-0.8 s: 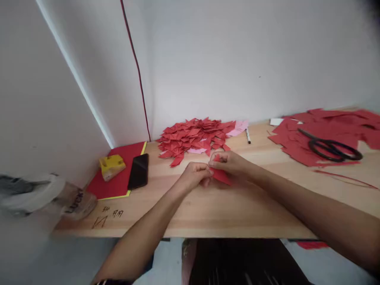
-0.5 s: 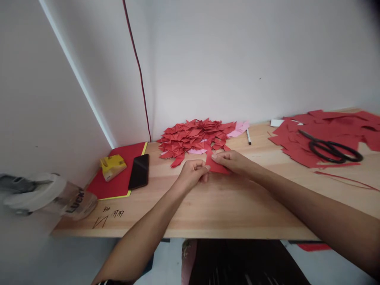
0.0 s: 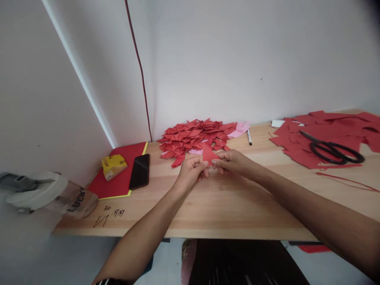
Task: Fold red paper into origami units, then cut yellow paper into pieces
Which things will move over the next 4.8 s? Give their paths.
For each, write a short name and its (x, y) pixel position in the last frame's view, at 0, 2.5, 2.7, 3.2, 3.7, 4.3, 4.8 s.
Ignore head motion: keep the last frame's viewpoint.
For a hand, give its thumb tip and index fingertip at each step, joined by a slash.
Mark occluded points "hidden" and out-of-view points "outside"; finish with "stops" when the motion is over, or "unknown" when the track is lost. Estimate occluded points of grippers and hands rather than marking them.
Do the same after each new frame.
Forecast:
folded red paper triangle: (208, 155) (214, 171) (209, 169) (206, 170) (213, 169) (215, 167) (222, 170)
right hand: (210, 163)/(222, 171) (211, 157)/(218, 164) (213, 155)/(220, 166) (212, 163)/(222, 173) (213, 160)/(219, 165) (212, 158)/(223, 164) (215, 162)/(228, 164)

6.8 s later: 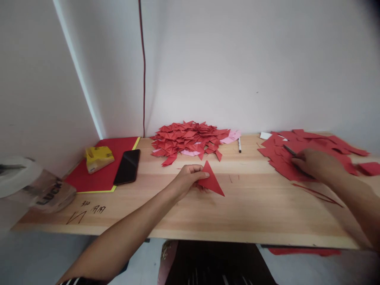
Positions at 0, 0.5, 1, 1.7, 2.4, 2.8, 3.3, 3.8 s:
folded red paper triangle: (210, 181) (210, 178) (204, 166) (193, 159) (196, 162) (195, 161) (195, 161) (197, 164)
black scissors: hidden (306, 164) (296, 144) (215, 178) stops
left hand: (212, 175)/(208, 179) (209, 172)/(206, 176) (201, 161)/(199, 165) (191, 155)/(190, 160) (194, 157)/(193, 162) stops

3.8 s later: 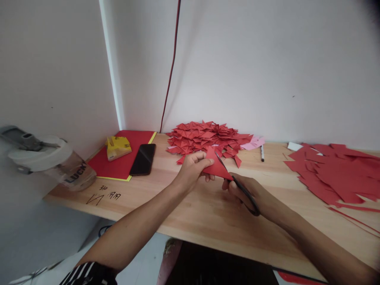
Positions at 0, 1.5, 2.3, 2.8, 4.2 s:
black scissors: (239, 186) (238, 187) (240, 186) (239, 186) (244, 171)
left hand: (216, 161)/(213, 166) (219, 165)/(214, 169) (224, 169)/(218, 175) (223, 169)/(218, 174) (232, 175)/(225, 181)
right hand: (228, 181)/(234, 193) (225, 185)/(234, 194) (227, 186)/(229, 192) (231, 188)/(229, 192) (230, 177)/(235, 180)

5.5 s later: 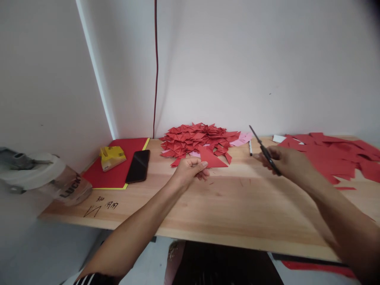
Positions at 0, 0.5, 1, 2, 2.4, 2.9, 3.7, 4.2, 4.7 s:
black scissors: (265, 153) hidden hidden (331, 177) stops
left hand: (210, 162)/(206, 172) (210, 161)/(207, 170) (214, 164)/(211, 173) (218, 168)/(214, 174) (219, 169)/(216, 177) (218, 165)/(213, 177) (217, 165)/(217, 174) (211, 162)/(208, 166) (205, 157)/(205, 164)

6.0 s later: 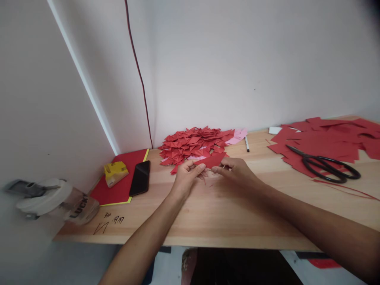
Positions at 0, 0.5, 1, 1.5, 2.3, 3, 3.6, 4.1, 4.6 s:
folded red paper triangle: (211, 161) (208, 162) (205, 163) (209, 164) (214, 176) (211, 180) (212, 183) (217, 176) (220, 169)
left hand: (207, 165)/(206, 167) (209, 167)/(206, 168) (214, 169)/(211, 178) (211, 171)/(206, 178) (210, 170)/(207, 179) (208, 169)/(204, 178) (212, 173)/(207, 181) stops
right hand: (212, 168)/(220, 175) (214, 164)/(219, 169) (216, 161)/(221, 163) (212, 175)/(216, 174) (215, 163)/(225, 169) (213, 170)/(225, 177) (213, 173)/(218, 177) (215, 166)/(219, 170) (218, 159)/(225, 166)

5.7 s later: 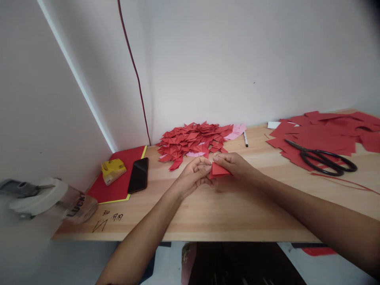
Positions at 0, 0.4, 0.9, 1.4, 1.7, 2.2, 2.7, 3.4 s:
folded red paper triangle: (218, 169) (214, 180) (204, 169) (198, 174) (202, 174) (206, 176) (207, 175) (209, 174)
left hand: (211, 168)/(209, 165) (214, 171)/(210, 166) (204, 166)/(201, 164) (199, 170)/(200, 164) (197, 168)/(199, 164) (197, 181)/(208, 185) (203, 182)/(203, 187) (203, 183)/(208, 184)
right hand: (214, 158)/(219, 173) (209, 164)/(221, 173) (218, 158)/(210, 154) (211, 175)/(203, 176) (212, 175)/(206, 178) (211, 180)/(207, 182) (212, 175)/(216, 178) (213, 172)/(220, 176)

